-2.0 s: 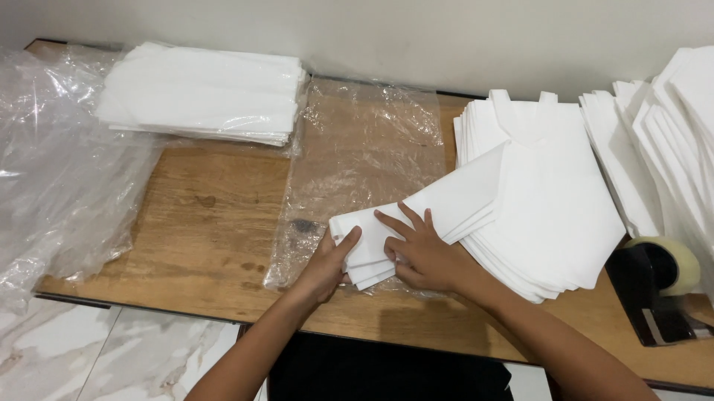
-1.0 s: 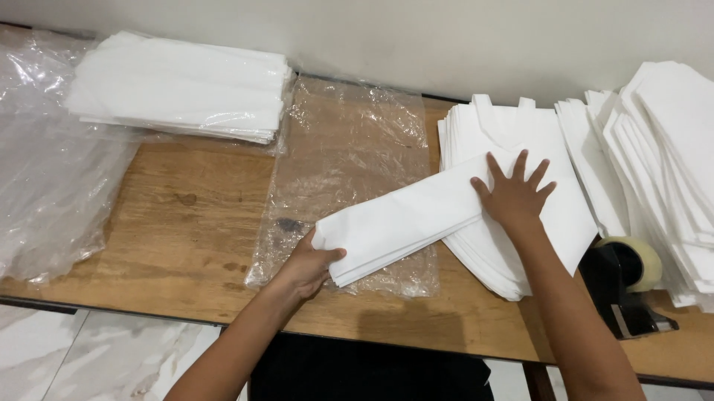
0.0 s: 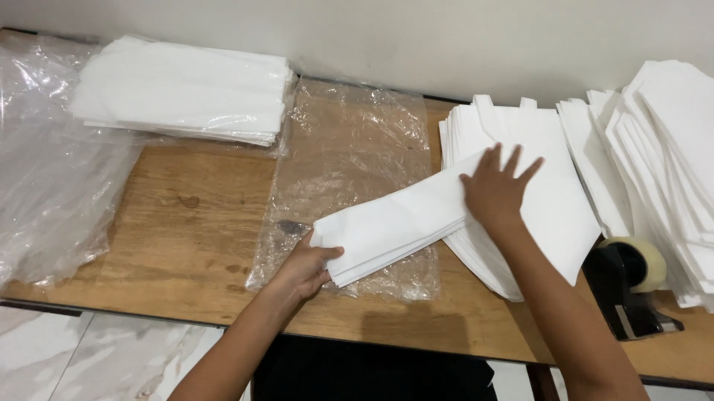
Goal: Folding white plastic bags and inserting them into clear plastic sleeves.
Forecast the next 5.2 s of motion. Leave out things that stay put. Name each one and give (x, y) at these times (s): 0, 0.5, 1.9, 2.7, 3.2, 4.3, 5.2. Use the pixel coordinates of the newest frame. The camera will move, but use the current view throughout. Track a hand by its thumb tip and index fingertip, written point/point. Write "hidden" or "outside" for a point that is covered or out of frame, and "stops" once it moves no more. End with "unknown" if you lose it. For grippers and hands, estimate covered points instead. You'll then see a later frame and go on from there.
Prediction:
white folded bag bundle: (411, 219) (407, 221) (385, 239) (385, 229) (393, 216) (442, 278) (419, 248)
clear plastic sleeve: (351, 178) (351, 178) (351, 178) (351, 178) (351, 178) (356, 197) (321, 180)
left hand: (347, 249)/(333, 228) (345, 243)/(334, 220) (294, 199)/(274, 178) (317, 261)/(327, 244) (329, 277)/(331, 262) (390, 234)/(397, 209) (263, 140)/(247, 124)
right hand: (461, 174)/(488, 153) (402, 247)/(399, 204) (429, 248)/(425, 215) (421, 209)/(428, 184) (481, 193)/(478, 189) (430, 220)/(431, 189) (404, 207)/(405, 180)

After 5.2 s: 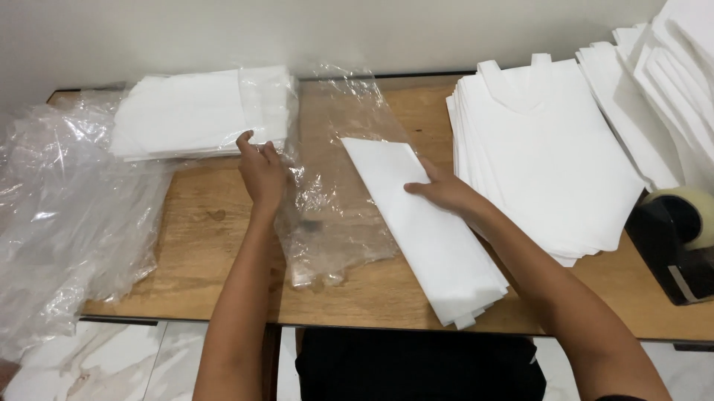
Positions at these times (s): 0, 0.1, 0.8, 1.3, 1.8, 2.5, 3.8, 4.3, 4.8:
white folded bag bundle: (426, 228) (430, 226) (487, 265) (505, 293) (448, 307) (420, 279) (421, 282) (431, 276) (412, 277)
clear plastic sleeve: (329, 176) (326, 174) (318, 169) (322, 161) (337, 152) (326, 159) (350, 145) stops
left hand: (268, 146)/(251, 134) (261, 151)/(242, 144) (352, 238)/(347, 237) (323, 199)/(330, 196) (342, 205)/(350, 186) (355, 286)/(363, 263) (409, 188)/(413, 184) (395, 177)/(400, 184) (394, 261)/(360, 224)
right hand: (403, 190)/(405, 163) (406, 180)/(404, 153) (431, 213)/(404, 177) (445, 240)/(420, 228) (398, 229)/(397, 198) (425, 232)/(407, 203) (431, 207)/(429, 196) (437, 228)/(427, 181) (425, 228)/(422, 192)

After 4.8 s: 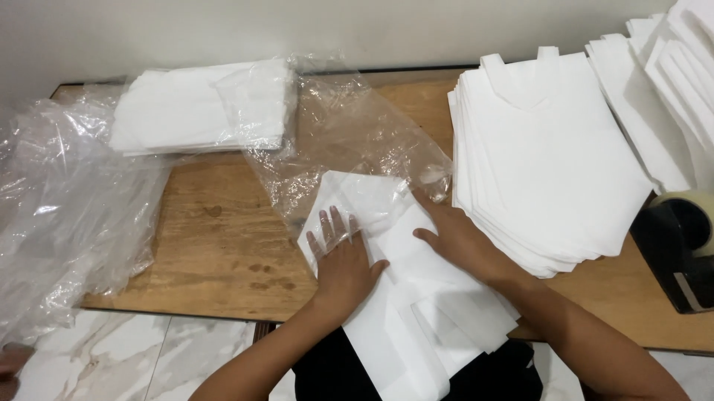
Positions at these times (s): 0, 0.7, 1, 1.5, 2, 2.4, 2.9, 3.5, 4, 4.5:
white folded bag bundle: (402, 278) (392, 256) (386, 243) (379, 229) (374, 227) (366, 200) (360, 193) (333, 182) (323, 170) (348, 163)
clear plastic sleeve: (340, 143) (327, 150) (331, 149) (323, 152) (320, 152) (326, 154) (326, 157) (326, 161) (325, 160) (342, 158)
left hand: (384, 262)/(350, 223) (367, 279)/(330, 244) (346, 274)/(331, 252) (341, 271)/(318, 235) (381, 297)/(347, 253) (376, 287)/(342, 249) (372, 275)/(332, 247) (347, 273)/(331, 266) (346, 271)/(329, 240) (347, 258)/(338, 235)
right hand: (416, 229)/(415, 192) (419, 214)/(416, 201) (414, 210)/(414, 199) (416, 216)/(417, 207) (421, 211)/(415, 200) (436, 231)/(412, 198) (426, 236)/(417, 192) (405, 219)/(419, 194) (398, 233)/(392, 219) (380, 260)/(371, 231)

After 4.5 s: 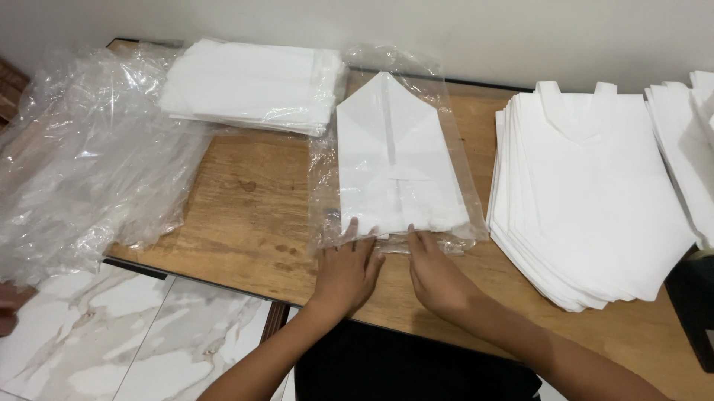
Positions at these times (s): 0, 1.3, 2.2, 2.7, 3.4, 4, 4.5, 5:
white folded bag bundle: (394, 162) (418, 146) (407, 149) stops
clear plastic sleeve: (390, 156) (415, 165) (402, 170) stops
white folded bag bundle: (597, 189) (597, 189) (597, 189) (597, 189) (595, 186) (587, 152) (512, 206) (477, 244)
left hand: (382, 254)/(373, 231) (398, 232)/(379, 195) (546, 190)/(552, 158) (594, 163)/(543, 131) (566, 135)/(559, 92) (533, 81)/(525, 67) (410, 126)/(456, 123) (379, 241)/(375, 207)
right hand: (413, 262)/(407, 232) (411, 251)/(421, 234) (573, 154)/(598, 106) (611, 155)/(634, 144) (632, 149)/(661, 135) (643, 114)/(662, 112) (523, 142)/(528, 125) (442, 171)/(428, 154)

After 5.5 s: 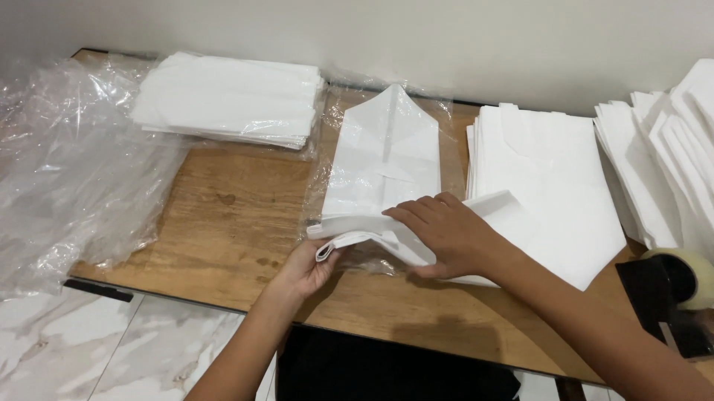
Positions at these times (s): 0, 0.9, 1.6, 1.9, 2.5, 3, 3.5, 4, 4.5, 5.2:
white folded bag bundle: (413, 239) (418, 244) (393, 261) (379, 262) (405, 259) (450, 275) (423, 229) (452, 262) (445, 236) (445, 254)
left hand: (339, 238)/(346, 232) (363, 226)/(380, 222) (395, 223)/(394, 209) (403, 246)/(408, 220) (330, 263)/(316, 256) (432, 250)/(431, 244) (390, 212)/(384, 213) (354, 259)/(309, 218) (362, 278)/(363, 263) (359, 286)/(353, 275)
right hand: (410, 272)/(387, 214) (425, 182)/(421, 183) (436, 229)/(437, 210) (437, 247)/(439, 218) (478, 242)/(470, 226) (448, 193)/(460, 138) (422, 221)/(433, 194) (465, 243)/(449, 222) (365, 281)/(363, 242) (364, 302)/(366, 247)

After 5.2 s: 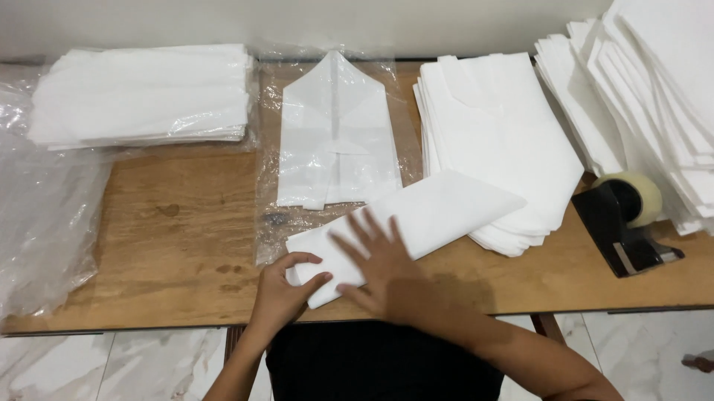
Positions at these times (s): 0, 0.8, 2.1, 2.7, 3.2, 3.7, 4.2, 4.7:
white folded bag bundle: (402, 228) (396, 235) (398, 232) (411, 243) (421, 244) (413, 244) (409, 243) (404, 245)
left hand: (328, 274)/(320, 263) (325, 273)/(315, 267) (324, 266)/(294, 228) (332, 310)/(321, 246) (329, 282)/(335, 262) (342, 305)/(328, 250) (345, 310)/(327, 251) (349, 307)/(330, 251)
right hand: (336, 288)/(327, 233) (421, 200)/(438, 157) (371, 253)/(368, 239) (355, 327)/(371, 302) (361, 312)/(349, 240) (369, 274)/(360, 228) (437, 197)/(463, 149) (421, 240)/(417, 194)

